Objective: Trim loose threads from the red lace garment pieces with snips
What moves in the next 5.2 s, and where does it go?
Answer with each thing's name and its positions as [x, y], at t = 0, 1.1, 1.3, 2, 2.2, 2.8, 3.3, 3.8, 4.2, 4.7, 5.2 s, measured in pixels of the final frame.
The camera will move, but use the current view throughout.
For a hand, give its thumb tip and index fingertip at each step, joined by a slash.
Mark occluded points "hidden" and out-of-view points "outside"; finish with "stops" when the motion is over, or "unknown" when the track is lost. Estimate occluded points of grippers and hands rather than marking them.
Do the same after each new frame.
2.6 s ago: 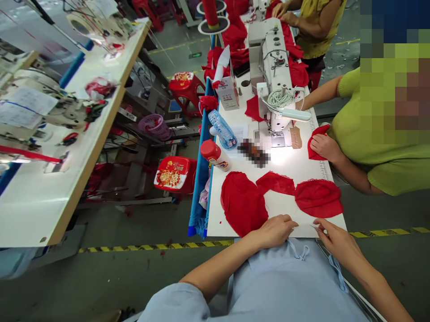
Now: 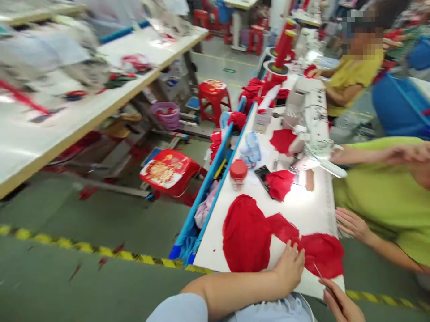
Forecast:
thin metal tool with dark cord: [327, 286] outside outside outside outside [327, 233] [311, 214] [311, 213] [312, 213] [311, 213] [322, 223]
small red lace strip: [283, 229] [283, 229] [283, 229] [283, 229] [283, 229] [289, 209] [291, 200] [290, 195] stops
left hand: [300, 269]/[305, 259] [287, 265]/[296, 253] [288, 266]/[293, 248] [296, 247]/[302, 236] [292, 247]/[299, 236] [292, 225]/[292, 211] [292, 217]/[295, 204] [285, 208]/[290, 203] [284, 205]/[291, 201] [289, 204]/[293, 201] [290, 204]/[291, 204]
right hand: [323, 291]/[317, 281] outside outside outside/[339, 320] outside/[335, 315] [328, 237]/[319, 225] [310, 206]/[306, 205] [308, 207]/[306, 211] [303, 206]/[307, 213] [304, 207]/[308, 214] [322, 224]/[313, 216]

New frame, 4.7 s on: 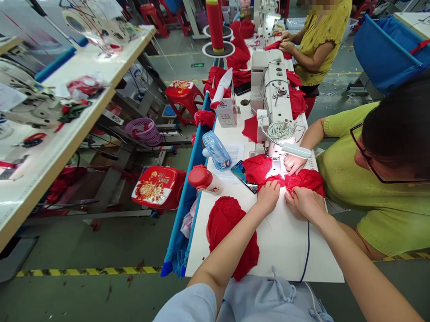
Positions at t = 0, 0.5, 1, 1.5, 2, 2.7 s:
thin metal tool with dark cord: [296, 197] [304, 207] [331, 263] [335, 278] [352, 295] [356, 306]
left hand: [274, 192]/[279, 187] [276, 191]/[277, 191] [272, 196]/[279, 188] [279, 256]/[288, 252] [279, 250]/[284, 248] [279, 249]/[284, 247]
right hand: [287, 193]/[293, 198] [302, 208]/[295, 200] [330, 270]/[324, 257] [337, 289]/[329, 268] [358, 312]/[345, 284] outside/[351, 296]

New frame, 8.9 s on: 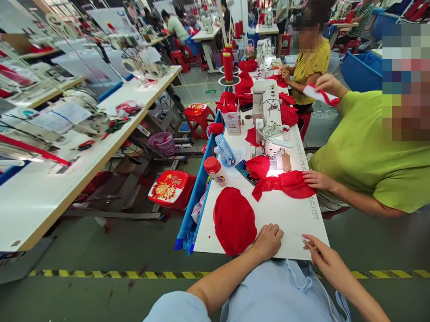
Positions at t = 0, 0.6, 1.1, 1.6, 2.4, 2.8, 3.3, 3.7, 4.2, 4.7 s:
thin metal tool with dark cord: [307, 243] [287, 229] [328, 278] [322, 281] [319, 278] [317, 277] [319, 278] [318, 277] [318, 277] [307, 238]
right hand: [308, 249]/[299, 239] [286, 227]/[278, 224] [328, 288]/[318, 281] [325, 296]/[316, 291] [323, 292]/[313, 289] [320, 292]/[312, 288] [322, 292]/[313, 289] [322, 292]/[312, 288] [323, 291]/[312, 285] [305, 239]/[297, 227]

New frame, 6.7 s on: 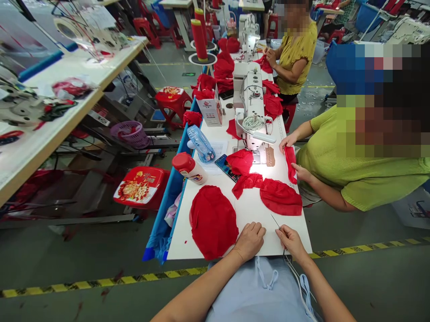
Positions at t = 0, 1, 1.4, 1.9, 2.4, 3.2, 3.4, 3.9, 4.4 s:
left hand: [259, 235]/[262, 234] [259, 234]/[263, 234] [260, 234]/[263, 233] [261, 234]/[263, 233] [265, 233]/[265, 229] [221, 231]/[226, 226] [223, 237]/[224, 230] [261, 225]/[258, 225] [260, 226]/[258, 226]

